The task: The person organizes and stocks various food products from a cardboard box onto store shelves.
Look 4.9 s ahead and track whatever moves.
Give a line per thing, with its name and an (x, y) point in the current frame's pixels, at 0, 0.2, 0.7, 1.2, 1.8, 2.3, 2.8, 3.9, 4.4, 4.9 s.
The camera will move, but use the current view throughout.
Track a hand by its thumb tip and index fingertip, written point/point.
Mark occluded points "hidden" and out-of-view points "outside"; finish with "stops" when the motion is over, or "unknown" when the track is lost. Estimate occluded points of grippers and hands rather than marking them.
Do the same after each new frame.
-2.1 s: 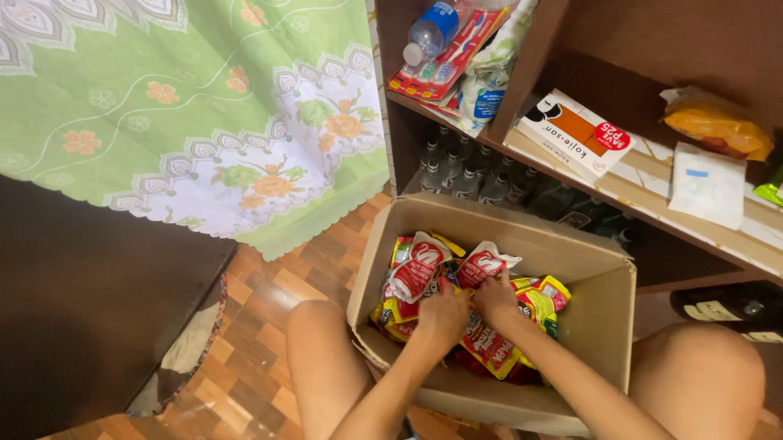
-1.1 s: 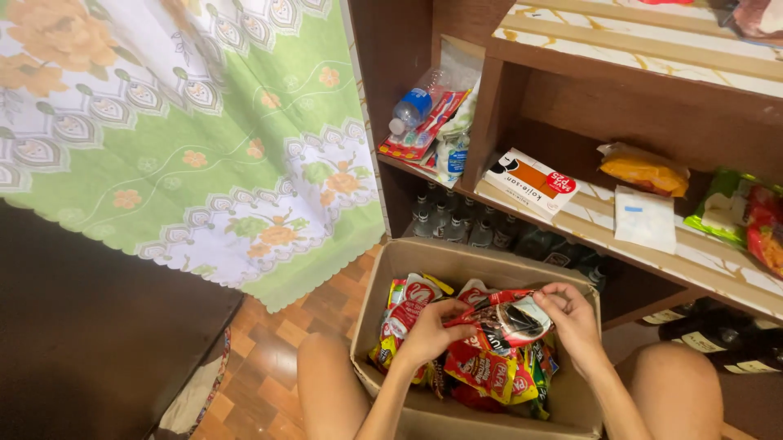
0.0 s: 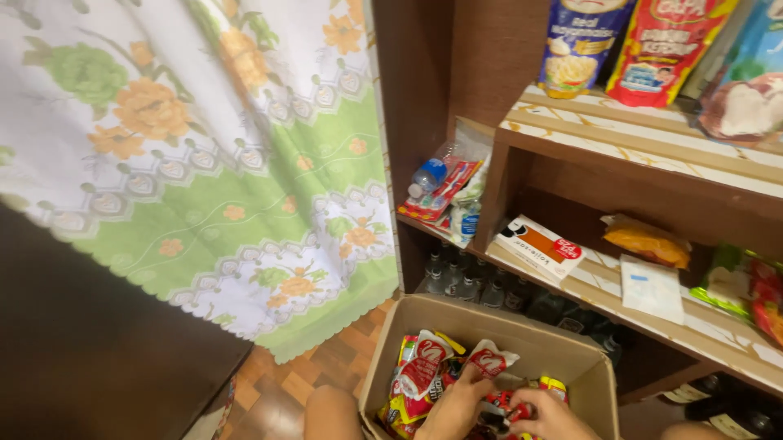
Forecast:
red Great Taste coffee pouch: (504, 412) (514, 403) (510, 402) (516, 403) (516, 395) (505, 396) (542, 402) (491, 384) (490, 402) (491, 372)
left hand: (481, 406)/(492, 394) (490, 418)/(500, 396) (490, 411)/(493, 402) (490, 400)/(491, 383) (485, 382)/(482, 377) (500, 405)/(493, 388) outside/(543, 422) (465, 360)/(464, 336) (478, 361)/(482, 354) (498, 392)/(483, 347)
right hand: (511, 427)/(510, 405) (525, 414)/(528, 398) (531, 409)/(533, 405) (535, 406)/(533, 397) (552, 393)/(551, 388) (512, 400)/(508, 393) (567, 356)/(508, 366) (524, 357)/(507, 359) (526, 367)/(510, 365) (544, 365)/(549, 344)

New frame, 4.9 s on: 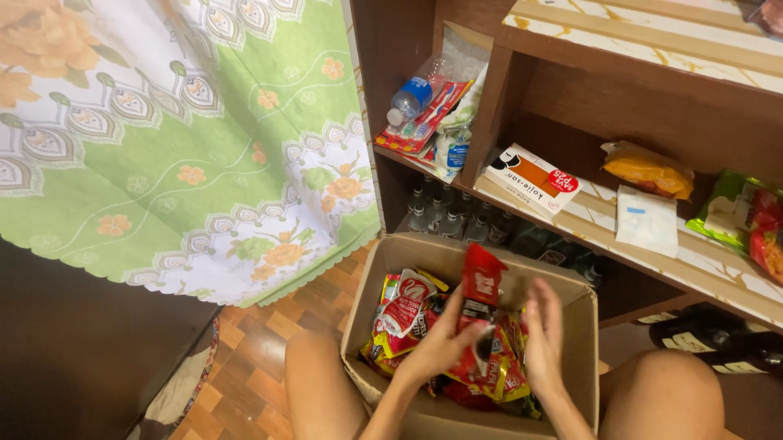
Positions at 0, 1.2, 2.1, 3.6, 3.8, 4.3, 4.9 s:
red Great Taste coffee pouch: (478, 312) (479, 310) (480, 320) hidden (487, 324) (491, 318) (531, 307)
left hand: (486, 331)/(471, 286) (456, 297)/(488, 300) (448, 336)/(469, 326) unknown
right hand: (533, 302)/(538, 280) (491, 346)/(491, 332) (507, 355)/(496, 337) (508, 324)/(529, 289) (502, 349)/(500, 311) unknown

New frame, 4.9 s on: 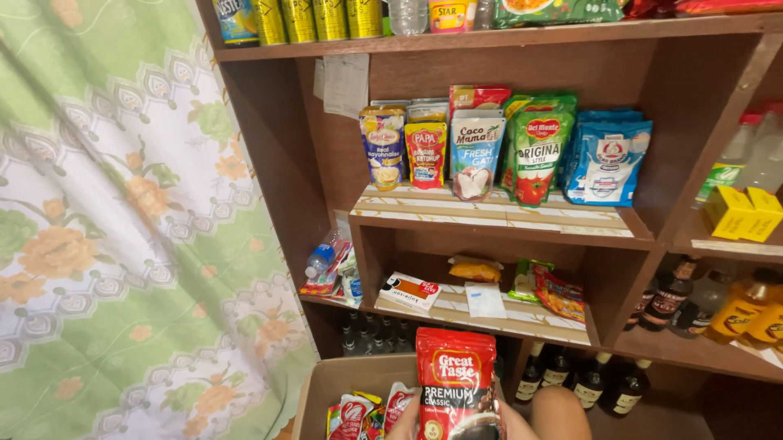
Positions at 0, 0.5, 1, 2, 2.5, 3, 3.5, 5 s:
red Great Taste coffee pouch: (456, 389) (484, 300) (482, 282) hidden hidden hidden hidden outside
blue and white Coco Mama pouch: (476, 158) (476, 158) (476, 158) (571, 166) (628, 152) (630, 157) (630, 157) hidden
blue and white Coco Mama pouch: hidden hidden hidden (492, 138) (492, 138) (485, 149) (515, 166) hidden
left hand: (446, 429)/(437, 379) (469, 339)/(444, 288) (464, 294)/(453, 256) (552, 203)/(541, 182) (607, 193)/(596, 180) (479, 183)/(471, 169) (510, 210)/(507, 206) (422, 430)/(421, 427)
right hand: (484, 415)/(474, 402) (498, 352)/(501, 300) (523, 297)/(522, 299) (563, 218)/(574, 197) (619, 203)/(633, 180) (488, 202)/(490, 193) (528, 214)/(538, 198) outside/(422, 429)

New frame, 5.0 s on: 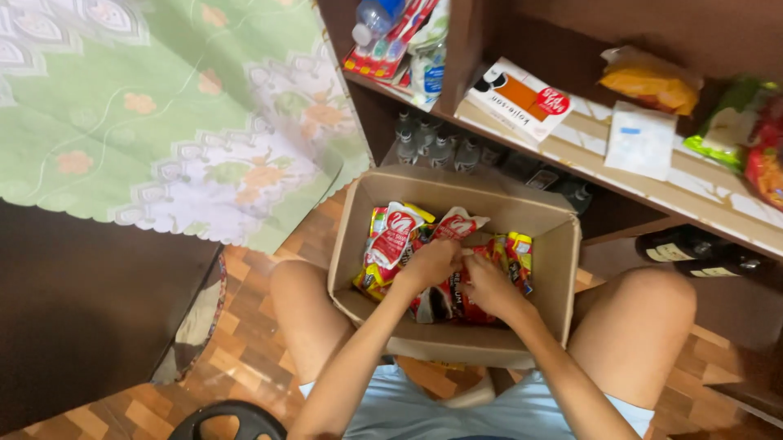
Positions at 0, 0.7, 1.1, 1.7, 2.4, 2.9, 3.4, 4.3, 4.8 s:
red Great Taste coffee pouch: (450, 297) (457, 251) (470, 272) (462, 277) (487, 303) (495, 320) (542, 352) hidden outside
left hand: (460, 264)/(460, 259) (449, 244)/(439, 241) (475, 309)/(473, 279) (441, 301)/(464, 286) (452, 295)/(438, 264) (473, 288)/(478, 270) (521, 331)/(512, 276) outside outside
right hand: (460, 288)/(461, 261) (459, 311)/(472, 271) (495, 301)/(497, 286) (499, 301)/(492, 290) (493, 340)/(493, 304) (509, 329)/(514, 283) (589, 302)/(565, 285) outside outside

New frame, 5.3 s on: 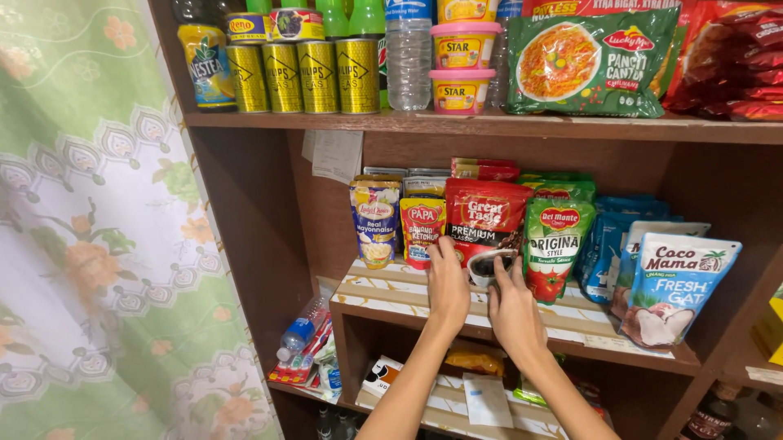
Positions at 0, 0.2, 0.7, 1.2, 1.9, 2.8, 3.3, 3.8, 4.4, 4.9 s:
left hand: (463, 271)/(450, 246) (466, 269)/(453, 244) (466, 283)/(461, 263) outside outside outside outside outside outside outside
right hand: (492, 289)/(499, 257) (492, 288)/(499, 259) (491, 301)/(491, 284) outside outside outside outside outside outside outside

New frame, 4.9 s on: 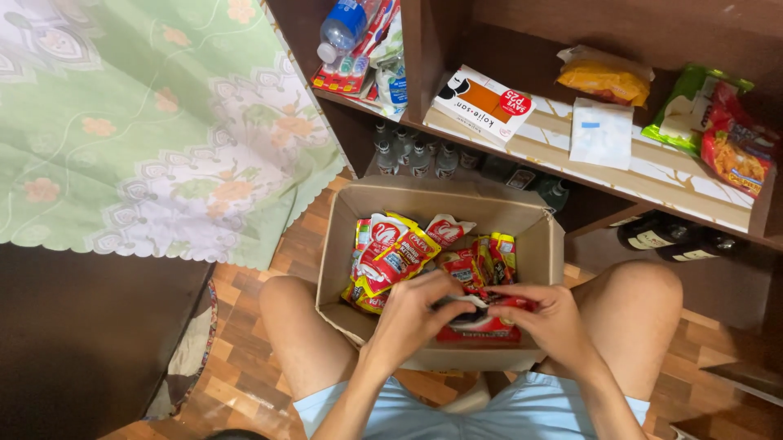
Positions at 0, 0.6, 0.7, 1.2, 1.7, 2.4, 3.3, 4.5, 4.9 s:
red Great Taste coffee pouch: (480, 318) (497, 261) (510, 290) (485, 304) (486, 314) (471, 309) (479, 287) (452, 281) (449, 278)
left hand: (469, 311)/(462, 301) (478, 313)/(477, 299) (521, 375)/(500, 342) (491, 285)/(481, 238) (447, 272)/(455, 232) (445, 260)/(458, 253) (463, 285)/(459, 274) (440, 276)/(435, 261) (444, 292)/(435, 258)
right hand: (499, 312)/(490, 294) (542, 268)/(517, 258) (531, 273)/(480, 267) (511, 280)/(473, 271) (506, 292)/(494, 273) (509, 269)/(486, 267) (509, 297)/(510, 288) (469, 314)/(459, 292) (487, 310)/(471, 284)

